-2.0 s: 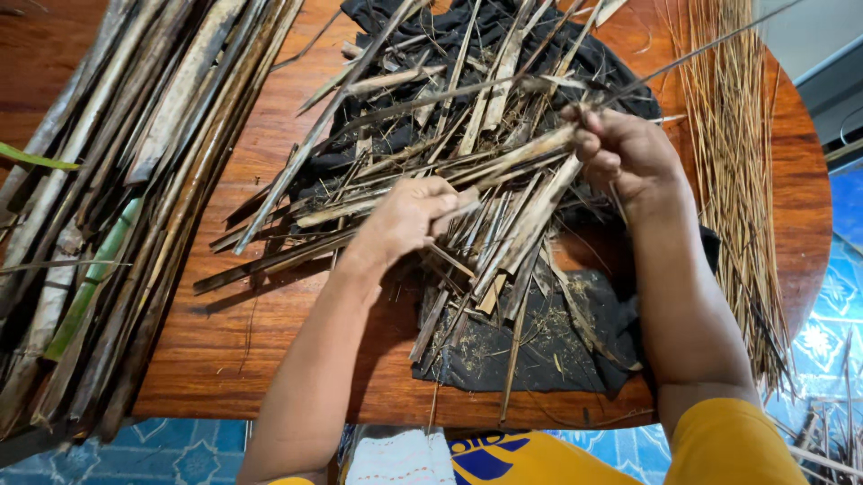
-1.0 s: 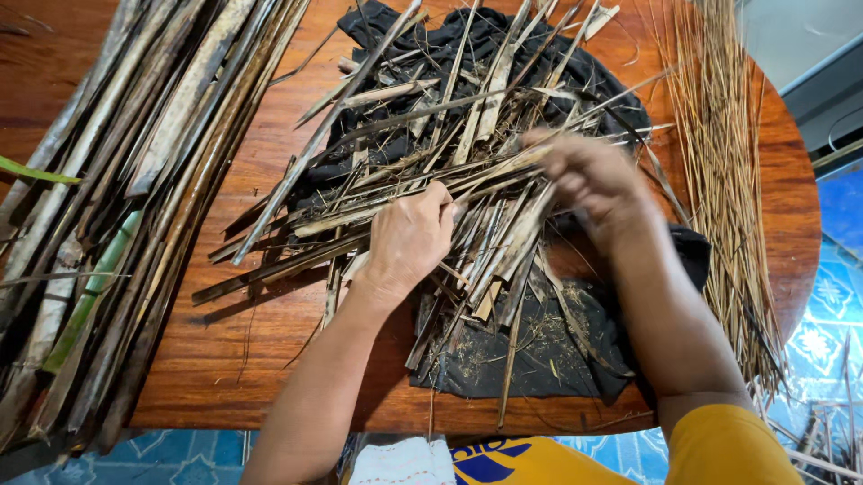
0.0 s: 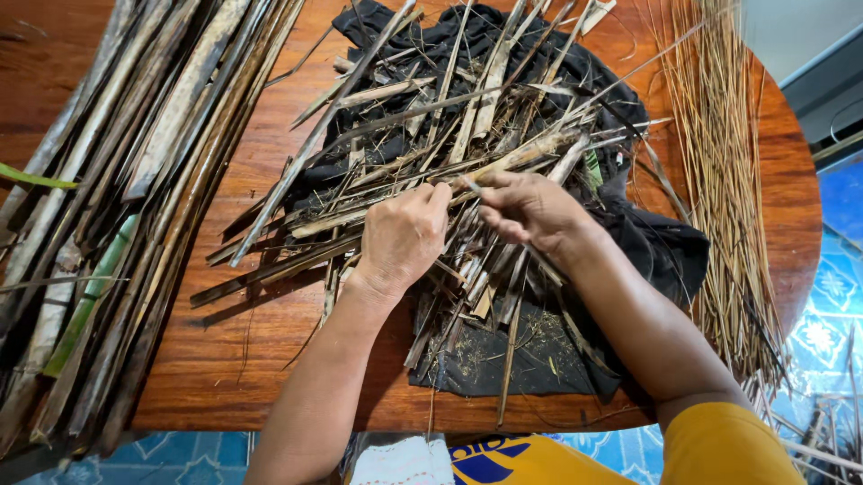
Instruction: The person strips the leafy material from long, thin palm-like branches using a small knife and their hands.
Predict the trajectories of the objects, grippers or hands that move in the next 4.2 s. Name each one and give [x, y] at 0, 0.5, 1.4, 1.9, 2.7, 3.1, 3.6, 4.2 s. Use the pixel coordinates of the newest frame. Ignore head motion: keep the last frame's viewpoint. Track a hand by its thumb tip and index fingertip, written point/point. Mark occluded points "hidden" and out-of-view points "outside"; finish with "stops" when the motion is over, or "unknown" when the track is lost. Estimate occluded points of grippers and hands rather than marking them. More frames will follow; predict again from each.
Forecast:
small knife with dark handle: [537, 253] [567, 230] [536, 245] [535, 244] [624, 199] [634, 185] [570, 216] [521, 260]
long dried palm leaflet with thin midrib: [472, 186] [458, 188] [460, 168] [450, 188] [305, 150] [194, 147] [308, 155] [444, 187]
left hand: [434, 206]/[440, 213] [442, 210]/[435, 219] [442, 214]/[444, 204] [445, 206]/[442, 211] [207, 183]/[221, 178] [85, 217]/[92, 192] [284, 146]/[304, 168] [441, 196]/[440, 192]
right hand: [486, 192]/[477, 188] [535, 161]/[515, 144] [502, 166]/[504, 145] [502, 168]/[499, 163] [639, 111]/[629, 107] [662, 94]/[655, 93] [531, 136]/[524, 117] [465, 201]/[450, 177]

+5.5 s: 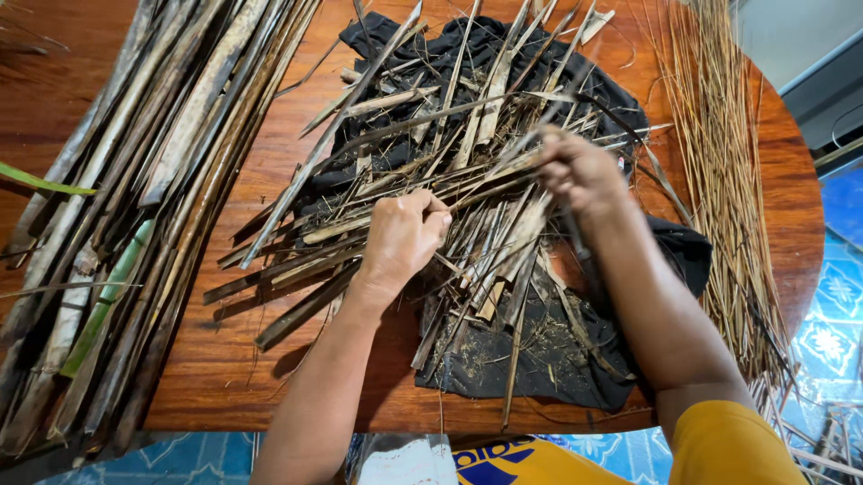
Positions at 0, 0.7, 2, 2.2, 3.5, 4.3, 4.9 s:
small knife with dark handle: [572, 229] [526, 261] [543, 250] [557, 234] [544, 245] [518, 266] [533, 258]
left hand: [448, 222]/[446, 225] [441, 207]/[445, 210] [447, 212]/[448, 215] [440, 212]/[442, 217] [440, 206]/[437, 207] [451, 202]/[451, 209] [447, 212]/[449, 221]
right hand: [543, 157]/[541, 130] [481, 197]/[473, 182] [506, 175]/[497, 163] [531, 156]/[522, 147] [517, 166]/[509, 146] [474, 203]/[462, 185] [490, 186]/[483, 172]

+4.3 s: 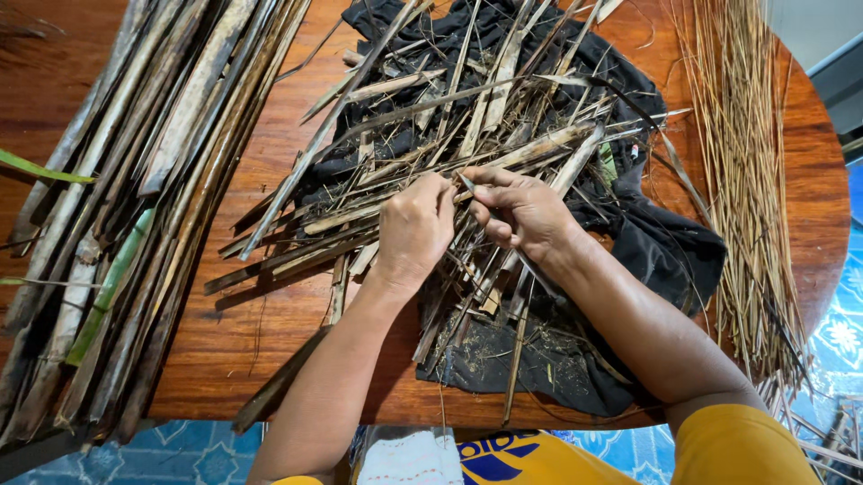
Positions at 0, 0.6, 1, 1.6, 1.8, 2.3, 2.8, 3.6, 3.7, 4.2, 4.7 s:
small knife with dark handle: [523, 259] [539, 250] [581, 211] [516, 264] [524, 262] [564, 228] [614, 202] [656, 182] [670, 174] [532, 263] [532, 269]
long dried palm leaflet with thin midrib: [445, 186] [459, 190] [449, 191] [445, 187] [449, 188] [459, 196] [406, 193] [208, 170] [201, 173] [437, 179] [448, 184]
left hand: [455, 192]/[455, 199] [450, 202]/[453, 211] [457, 202]/[452, 206] [444, 193]/[447, 202] [448, 195]/[452, 202] [467, 209]/[464, 215] [412, 197]/[410, 204] [146, 186]/[153, 180] [126, 190]/[135, 181] [438, 182]/[440, 181] [451, 187]/[447, 176]
right hand: [479, 193]/[467, 174] [496, 174]/[489, 160] [562, 127]/[564, 105] [468, 203]/[457, 179] [479, 194]/[467, 174] [536, 140]/[529, 123] [619, 113]/[613, 99] [709, 81]/[705, 66] [733, 82]/[726, 61] [477, 197]/[465, 170] [477, 195]/[467, 172]

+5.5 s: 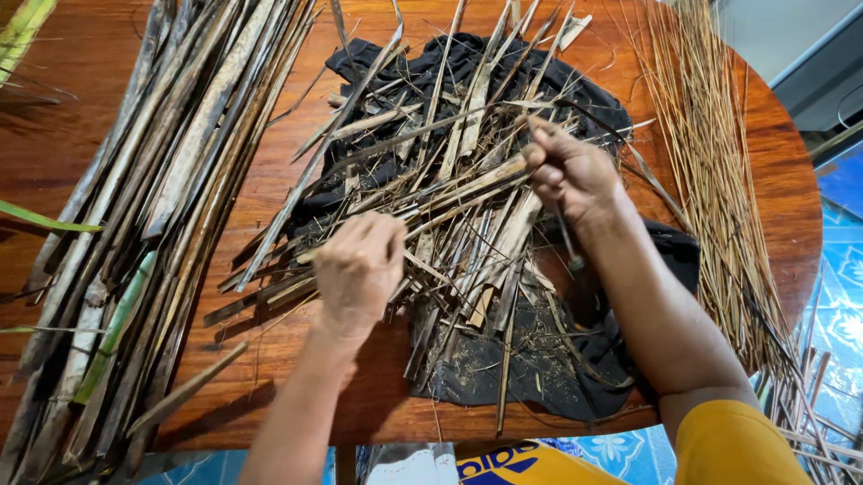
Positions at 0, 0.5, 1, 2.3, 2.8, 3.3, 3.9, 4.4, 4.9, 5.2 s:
small knife with dark handle: [561, 222] [592, 204] [590, 207] [580, 203] [599, 198] [601, 198] [543, 255] [533, 247] [504, 290] [488, 314]
long dried palm leaflet with thin midrib: [399, 226] [265, 259] [247, 209] [299, 299] [322, 345] [149, 321] [206, 181] [374, 232] [363, 273] [377, 284]
wide strip of dried palm leaf: hidden hidden hidden hidden hidden hidden [413, 131] [563, 105] [541, 106] [543, 130]
left hand: [401, 228]/[400, 241] [249, 251]/[245, 258] [209, 194]/[232, 212] [294, 305]/[298, 303] [318, 355]/[324, 366] [99, 330]/[109, 307] [181, 284]/[181, 302] [378, 238]/[372, 230] [379, 256]/[375, 257] [405, 259]/[399, 267]
right hand: [538, 132]/[529, 120] [586, 108]/[573, 104] [593, 100]/[587, 80] [582, 113]/[570, 97] [603, 112]/[598, 98] [610, 107]/[597, 93] [505, 175]/[478, 162] [510, 156]/[495, 149] [456, 216]/[432, 193] [428, 250]/[409, 239]

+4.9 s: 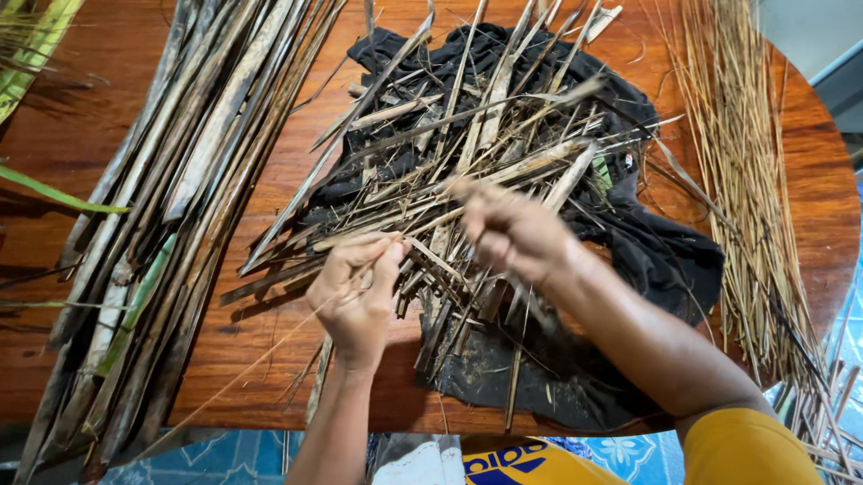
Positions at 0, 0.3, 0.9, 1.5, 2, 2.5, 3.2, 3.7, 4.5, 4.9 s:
small knife with dark handle: [519, 286] [502, 310] [520, 307] [570, 222] [501, 272] [518, 270] [539, 260] [560, 236] [567, 215] [544, 253]
long dried palm leaflet with thin midrib: [378, 263] [391, 275] [391, 295] [337, 298] [369, 267] [366, 250] [388, 270] [399, 291] [384, 239] [382, 238]
wide strip of dried palm leaf: [566, 98] [567, 124] [560, 106] [568, 112] [527, 136] [514, 103] [493, 149] [501, 186] [574, 43] [574, 43]
left hand: [394, 246]/[390, 247] [421, 250]/[414, 258] [415, 264]/[418, 270] [318, 312]/[311, 319] [439, 238]/[441, 221] [419, 189]/[427, 184] [434, 228]/[444, 229] [429, 270]/[442, 266] [436, 192]/[439, 192] [437, 191]/[439, 191]
right hand: [474, 209]/[449, 185] [443, 242]/[424, 230] [454, 239]/[437, 232] [539, 140]/[525, 136] [469, 203]/[463, 205] [473, 206]/[453, 173] [497, 188]/[483, 174] [527, 160]/[520, 144] [532, 150]/[523, 121] [488, 197]/[470, 177]

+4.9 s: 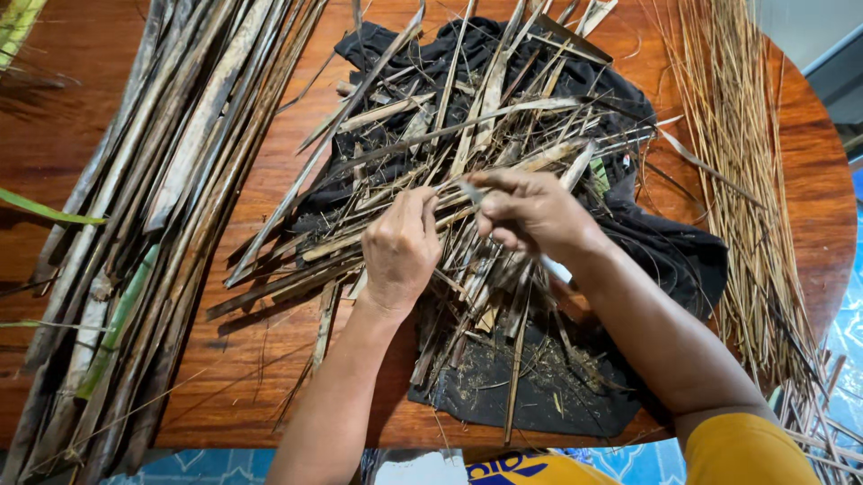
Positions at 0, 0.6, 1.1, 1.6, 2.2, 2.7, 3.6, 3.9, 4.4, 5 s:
small knife with dark handle: [546, 263] [572, 233] [580, 234] [578, 226] [592, 223] [532, 271] [530, 276] [591, 230] [533, 277] [597, 212]
long dried palm leaflet with thin midrib: [378, 249] [406, 248] [396, 233] [415, 242] [370, 219] [411, 241] [420, 244] [417, 239] [396, 231] [339, 202]
left hand: [434, 199]/[436, 199] [462, 224]/[462, 226] [432, 208]/[433, 211] [464, 223]/[462, 227] [392, 204]/[397, 206] [448, 218]/[447, 223] [445, 223]/[446, 231] [441, 222]/[442, 234] [420, 210]/[424, 215] [347, 188]/[352, 196]
right hand: [487, 206]/[468, 184] [535, 157]/[525, 146] [529, 171]/[517, 144] [546, 141]/[542, 145] [558, 146]/[551, 131] [479, 196]/[472, 195] [471, 209]/[461, 207] [560, 143]/[549, 132] [480, 205]/[462, 195] [582, 129]/[584, 113]

